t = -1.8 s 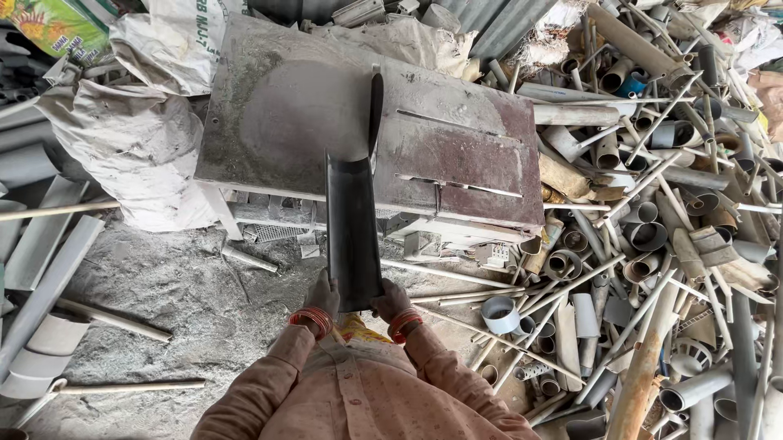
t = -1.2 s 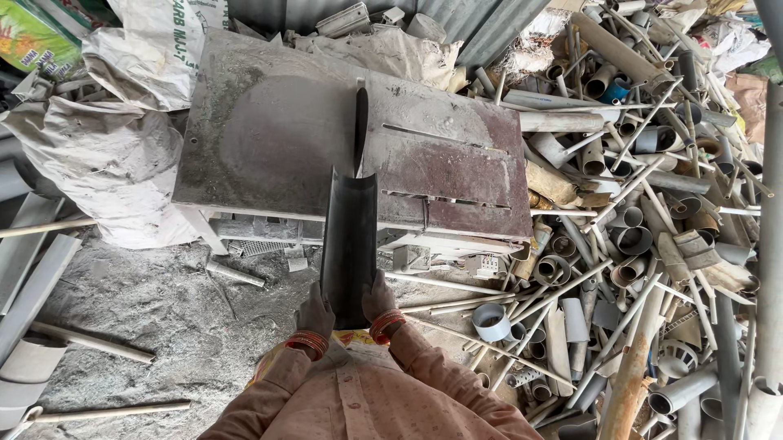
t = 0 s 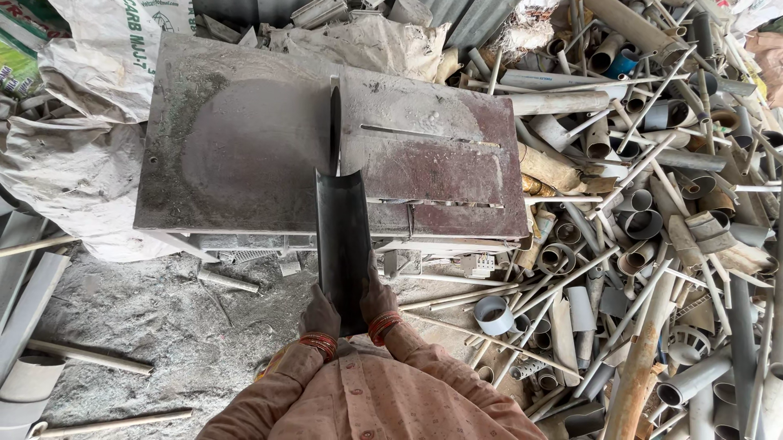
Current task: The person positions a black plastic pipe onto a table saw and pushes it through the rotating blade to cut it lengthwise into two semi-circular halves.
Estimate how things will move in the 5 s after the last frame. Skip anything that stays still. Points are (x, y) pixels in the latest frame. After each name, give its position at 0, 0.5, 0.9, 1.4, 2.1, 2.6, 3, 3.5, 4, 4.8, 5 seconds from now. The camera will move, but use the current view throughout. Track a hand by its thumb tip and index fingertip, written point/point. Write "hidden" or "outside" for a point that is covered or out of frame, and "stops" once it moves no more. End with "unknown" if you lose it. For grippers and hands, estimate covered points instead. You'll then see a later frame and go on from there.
black half-round plastic pipe: (344, 253) (346, 249) (345, 247) (345, 243) (347, 239) (349, 238) (347, 236) (344, 235) (343, 230) stops
left hand: (329, 293)/(318, 288) (330, 289)/(320, 286) (330, 288)/(320, 285) (330, 284)/(318, 281) (331, 279)/(320, 278) (332, 276)/(321, 276) (330, 266)/(317, 263) (324, 234)/(313, 233) (324, 227)/(313, 230) stops
right hand: (365, 279)/(373, 251) (366, 273)/(375, 247) (365, 270)/(374, 243) (365, 265)/(375, 239) (367, 257)/(376, 234) (367, 256)/(378, 231) (364, 252)/(375, 227) (358, 234)/(367, 212) (357, 229)/(367, 207) stops

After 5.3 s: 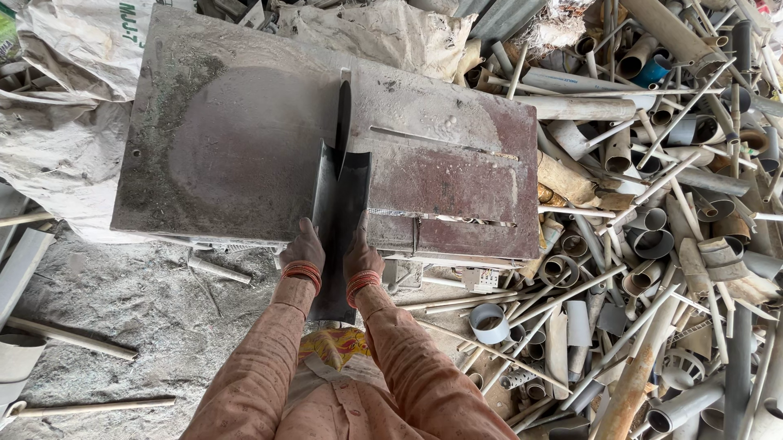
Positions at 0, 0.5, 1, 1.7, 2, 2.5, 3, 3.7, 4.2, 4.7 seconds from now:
black half-round plastic pipe: (339, 235) (339, 233) (339, 231) (340, 229) (340, 227) (340, 225) (339, 224) (339, 219) (339, 214) (339, 212)
left hand: (318, 230)/(306, 232) (318, 228)/(307, 229) (319, 226)/(308, 229) (321, 223)/(309, 224) (321, 222)/(310, 224) (321, 219)/(310, 222) (320, 217)/(309, 220) (319, 212)/(309, 216) (319, 205)/(311, 211) (320, 203)/(311, 209)
right hand: (354, 236)/(368, 213) (354, 234)/(367, 211) (354, 232)/(368, 208) (356, 229)/(370, 206) (357, 227)/(370, 204) (357, 225)/(370, 201) (356, 224)/(369, 201) (356, 219)/(369, 196) (356, 213)/(368, 190) (357, 210)/(368, 187)

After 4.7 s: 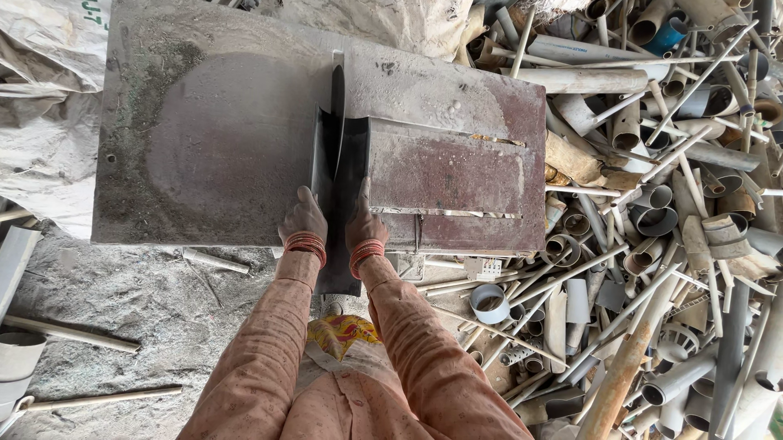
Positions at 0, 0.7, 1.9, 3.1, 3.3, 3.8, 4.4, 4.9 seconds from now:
black half-round plastic pipe: (338, 205) (338, 199) (339, 191) (340, 183) (340, 181) (340, 179) (338, 173) (335, 244)
left hand: (318, 196)/(308, 203) (317, 190)/(308, 198) (317, 181)/(307, 189) (317, 174)/(307, 183) (317, 172)/(308, 181) (317, 168)/(308, 175) (316, 160)/(307, 167) (310, 237)/(299, 235)
right hand: (356, 203)/(369, 178) (358, 196)/(370, 172) (358, 186)/(370, 160) (358, 175)/(372, 150) (359, 173)/(371, 149) (359, 168)/(371, 145) (359, 164)/(371, 139) (354, 232)/(380, 205)

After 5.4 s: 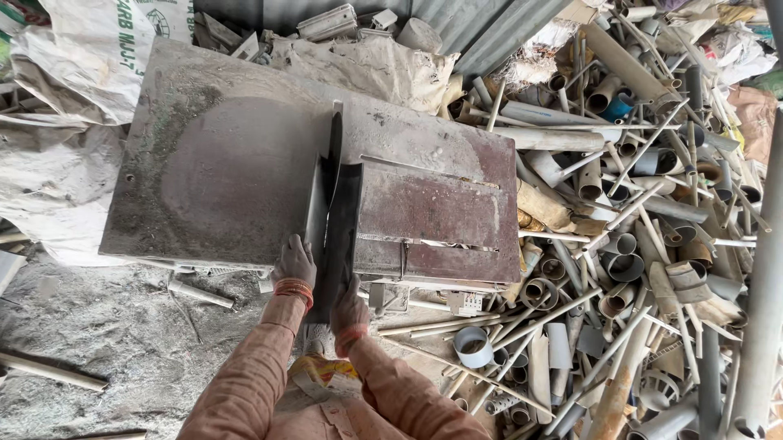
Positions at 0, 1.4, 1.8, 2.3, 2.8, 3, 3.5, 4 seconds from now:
black half-round plastic pipe: (329, 244) (338, 193) (339, 192) (339, 190) (339, 186) (340, 185) (340, 181) (340, 178)
left hand: (310, 245)/(300, 248) (316, 226)/(308, 241) (315, 224)/(308, 240) (315, 221)/(308, 237) (316, 218)/(308, 232) (316, 217)/(308, 231) (316, 212)/(308, 227) (316, 209)/(309, 223)
right hand: (342, 284)/(357, 273) (354, 228)/(362, 234) (355, 227)/(362, 233) (355, 223)/(362, 231) (355, 220)/(362, 227) (355, 218)/(362, 225) stops

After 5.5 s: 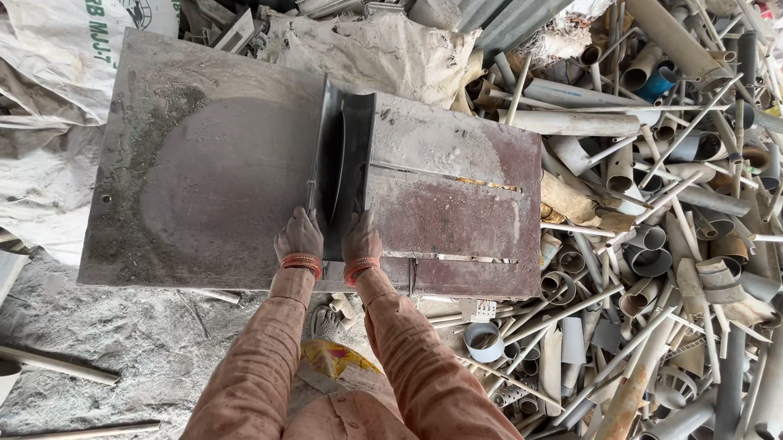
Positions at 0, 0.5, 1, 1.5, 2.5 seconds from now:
black half-round plastic pipe: (340, 175) (341, 172) (343, 170) (343, 165) (343, 159)
left hand: (312, 210)/(304, 222) (313, 207)/(305, 220) (314, 204)/(306, 217) (315, 201)/(307, 214) (316, 192)/(307, 205)
right hand: (355, 214)/(363, 220) (357, 211)/(363, 218) (358, 207)/(364, 216) (357, 204)/(364, 211) (357, 196)/(364, 204)

